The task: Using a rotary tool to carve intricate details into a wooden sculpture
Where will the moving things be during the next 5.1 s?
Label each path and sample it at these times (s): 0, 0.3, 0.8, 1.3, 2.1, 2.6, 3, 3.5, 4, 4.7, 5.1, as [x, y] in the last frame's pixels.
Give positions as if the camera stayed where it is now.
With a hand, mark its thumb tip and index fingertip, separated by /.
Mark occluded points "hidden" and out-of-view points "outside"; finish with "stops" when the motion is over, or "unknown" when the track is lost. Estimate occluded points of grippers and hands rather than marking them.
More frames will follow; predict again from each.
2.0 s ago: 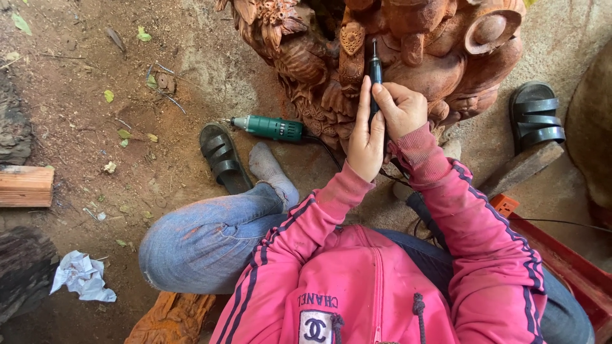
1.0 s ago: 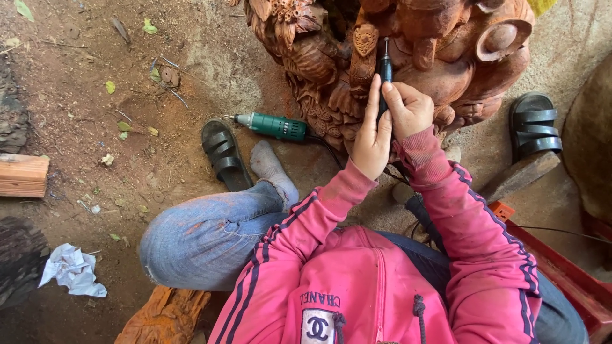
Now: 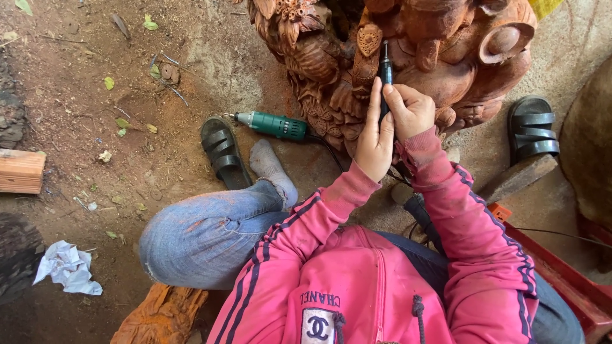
left hand: [390, 110]/[378, 76] [388, 109]/[380, 76] [385, 114]/[378, 77] [381, 109]/[379, 75] [386, 109]/[386, 75] [387, 112]/[390, 77] [385, 109]/[388, 76] [387, 110]/[392, 76] [383, 106]/[386, 71] [385, 109]/[389, 76] [382, 109]/[386, 76]

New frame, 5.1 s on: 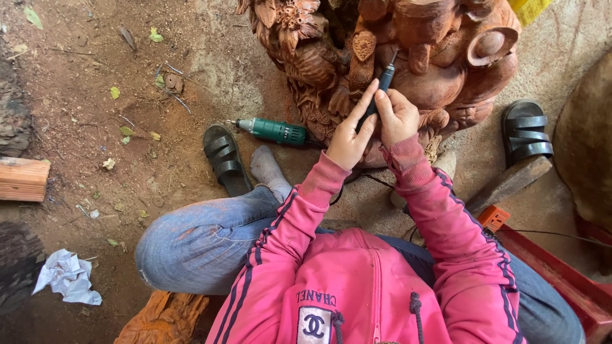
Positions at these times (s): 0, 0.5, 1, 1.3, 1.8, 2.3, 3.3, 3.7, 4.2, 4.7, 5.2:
black pen-style rotary carving tool: [375, 100] [374, 103] [383, 116] [387, 105] [387, 102] [386, 102] [384, 105] [386, 104] [383, 110] stops
left hand: [375, 115]/[377, 84] [374, 117]/[373, 83] [384, 130]/[377, 99] [388, 117]/[383, 85] [386, 112]/[383, 80] [386, 113]/[384, 82] [386, 116]/[378, 85] [390, 115]/[381, 86] [388, 121]/[378, 93] stops
right hand: [380, 93]/[372, 99] [377, 95]/[369, 102] [380, 104]/[381, 120] [386, 90]/[389, 109] [388, 87]/[387, 108] [387, 87]/[387, 108] [383, 88]/[386, 108] [385, 88]/[387, 107] [381, 94]/[387, 111] stops

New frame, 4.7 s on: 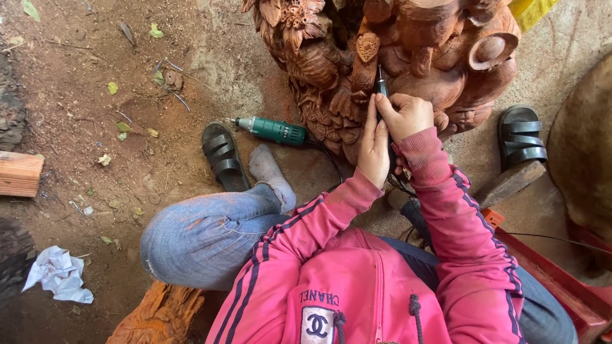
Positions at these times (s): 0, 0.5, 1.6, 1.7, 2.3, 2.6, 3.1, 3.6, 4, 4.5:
left hand: [384, 121]/[376, 94] [387, 120]/[379, 94] [388, 117]/[380, 89] [388, 115]/[381, 85] [391, 113]/[386, 83] [387, 111]/[382, 80] [388, 113]/[383, 83] [386, 116]/[379, 87] stops
right hand: [379, 97]/[385, 113] [381, 97]/[385, 112] [384, 93]/[383, 107] [386, 90]/[383, 104] [391, 89]/[387, 106] [387, 87]/[383, 102] [385, 88]/[384, 105] [383, 90]/[383, 107] [384, 89]/[383, 106] [379, 89]/[377, 107]

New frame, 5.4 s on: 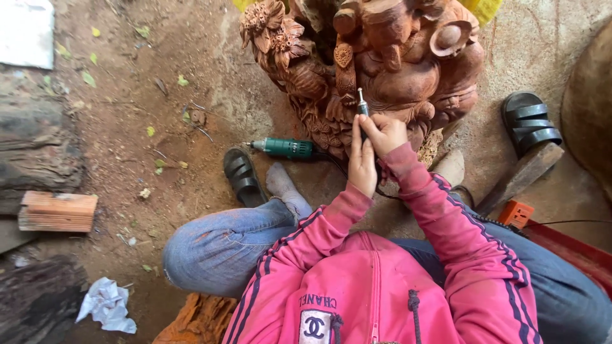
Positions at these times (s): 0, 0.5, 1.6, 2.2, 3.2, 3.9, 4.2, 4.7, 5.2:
black pen-style rotary carving tool: [363, 128] [356, 132] [404, 72] [400, 81] stops
left hand: [370, 139]/[358, 115] [360, 146]/[351, 122] [405, 85]/[402, 56] [405, 98]/[397, 68] [409, 95]/[403, 64] [412, 93]/[408, 61] [406, 89]/[403, 59] [413, 88]/[409, 58] [408, 91]/[403, 62]
right hand: [362, 117]/[364, 132] [352, 121]/[355, 135] [405, 58]/[400, 76] [399, 67]/[396, 85] [407, 66]/[404, 86] [407, 65]/[404, 85] [406, 63]/[402, 83] [408, 59]/[405, 81] [403, 62]/[401, 82]

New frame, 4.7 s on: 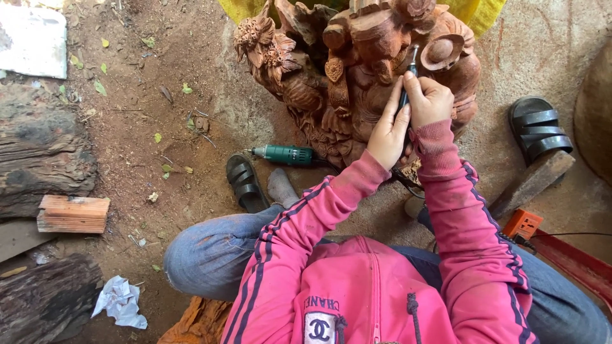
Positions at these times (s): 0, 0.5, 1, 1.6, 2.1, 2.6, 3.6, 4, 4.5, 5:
black pen-style rotary carving tool: [405, 91] [403, 93] [402, 96] [411, 94] [407, 94] [406, 96] [411, 104] [399, 139] [351, 177] [351, 187]
left hand: [411, 107]/[407, 77] [407, 109]/[403, 80] [406, 112]/[402, 82] [411, 112]/[408, 83] [409, 114]/[405, 81] [407, 115]/[403, 84] [410, 123]/[410, 96] [400, 162]/[398, 133] [353, 190]/[346, 165] [355, 201]/[346, 177]
right hand: [409, 74]/[406, 95] [405, 77]/[403, 96] [405, 79]/[404, 98] [416, 77]/[412, 96] [411, 77]/[410, 98] [410, 79]/[410, 99] [415, 88]/[413, 106] [403, 123]/[399, 139] [347, 163]/[349, 172] [348, 171]/[351, 178]

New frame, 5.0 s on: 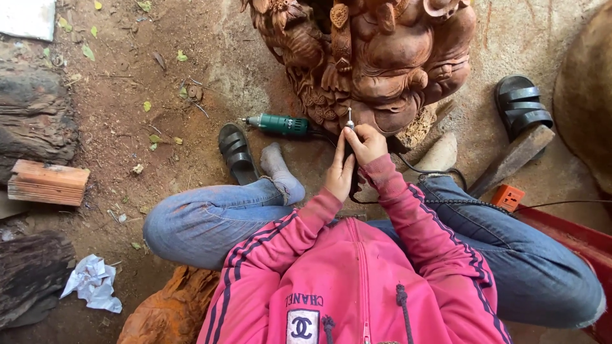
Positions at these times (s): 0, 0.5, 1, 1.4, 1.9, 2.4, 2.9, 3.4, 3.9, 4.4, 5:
black pen-style rotary carving tool: [349, 144] [429, 137] [427, 109] [431, 108] [432, 108] [432, 107] [433, 107] [433, 107] [433, 109] [434, 107] [437, 106]
left hand: [353, 156]/[345, 133] [437, 146]/[420, 113] [431, 116]/[424, 88] [435, 114]/[421, 88] [438, 113]/[422, 88] stops
right hand: [346, 129]/[349, 138] [415, 110]/[422, 117] [424, 91]/[431, 104] [424, 86]/[437, 100] [426, 85]/[439, 100] [424, 85]/[439, 99] [424, 85]/[438, 101] [425, 85]/[437, 99] [426, 86]/[436, 99] [428, 86]/[437, 99] [431, 82]/[441, 96]

